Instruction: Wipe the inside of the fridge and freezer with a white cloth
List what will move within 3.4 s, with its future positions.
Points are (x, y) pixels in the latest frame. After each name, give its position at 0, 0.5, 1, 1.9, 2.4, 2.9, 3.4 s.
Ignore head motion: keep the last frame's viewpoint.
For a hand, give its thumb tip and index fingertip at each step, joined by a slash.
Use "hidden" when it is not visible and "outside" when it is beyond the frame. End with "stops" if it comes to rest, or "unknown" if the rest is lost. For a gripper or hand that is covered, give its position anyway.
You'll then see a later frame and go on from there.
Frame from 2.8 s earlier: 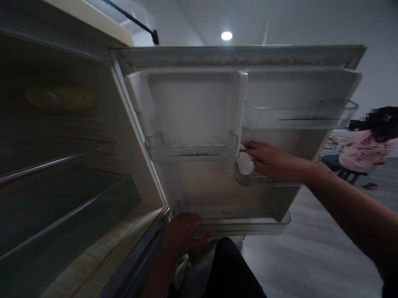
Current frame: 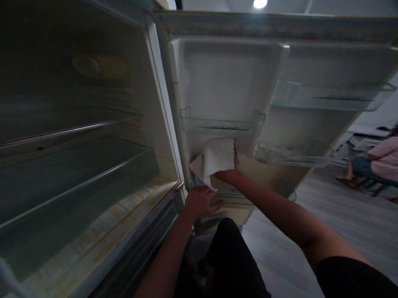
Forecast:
white cloth: (225, 159) (261, 169) (223, 177) (255, 182) (210, 192) (265, 180) (190, 200)
left hand: (221, 202)/(214, 198) (222, 200)/(215, 197) (224, 199)/(217, 197) (222, 201)/(218, 192) (189, 219)/(181, 202) (197, 214)/(192, 200) (186, 222)/(182, 210)

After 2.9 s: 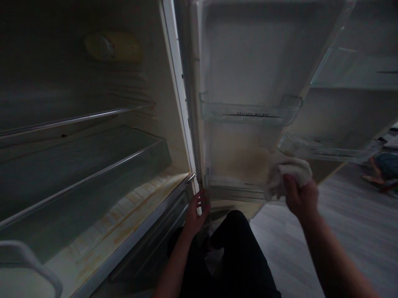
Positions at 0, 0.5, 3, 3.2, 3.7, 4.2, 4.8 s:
white cloth: (286, 175) (202, 191) (271, 200) (264, 202) (234, 202) (301, 196) (231, 202)
left hand: (208, 205)/(203, 191) (197, 212)/(193, 200) (228, 207)/(230, 199) (227, 207)/(229, 201) (229, 207)/(229, 202) (229, 206)/(229, 204) (230, 207)/(228, 207)
right hand: (279, 175)/(274, 171) (207, 195)/(211, 184) (272, 191)/(271, 182) (264, 190)/(261, 183) (232, 194)/(228, 184) (301, 191)/(301, 182) (225, 195)/(226, 196)

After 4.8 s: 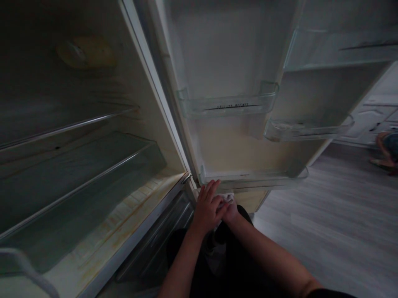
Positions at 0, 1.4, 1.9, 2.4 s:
white cloth: (226, 199) hidden hidden outside
white fridge door with clear shelves: (267, 93) (257, 134) (209, 167) (87, 159)
left hand: (225, 203)/(223, 204) (198, 214)/(201, 213) (166, 295)/(172, 265) outside

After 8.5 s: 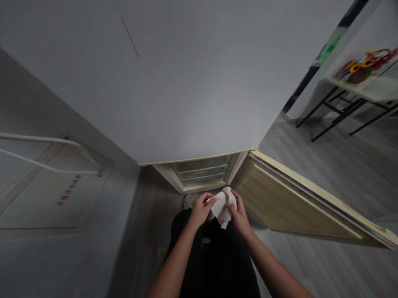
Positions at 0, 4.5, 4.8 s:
white cloth: (223, 206) hidden (211, 179)
white plastic freezer drawer: (200, 166) (201, 181) (202, 182)
left hand: (218, 199)/(215, 199) (182, 193)/(180, 186) (182, 193)/(180, 186)

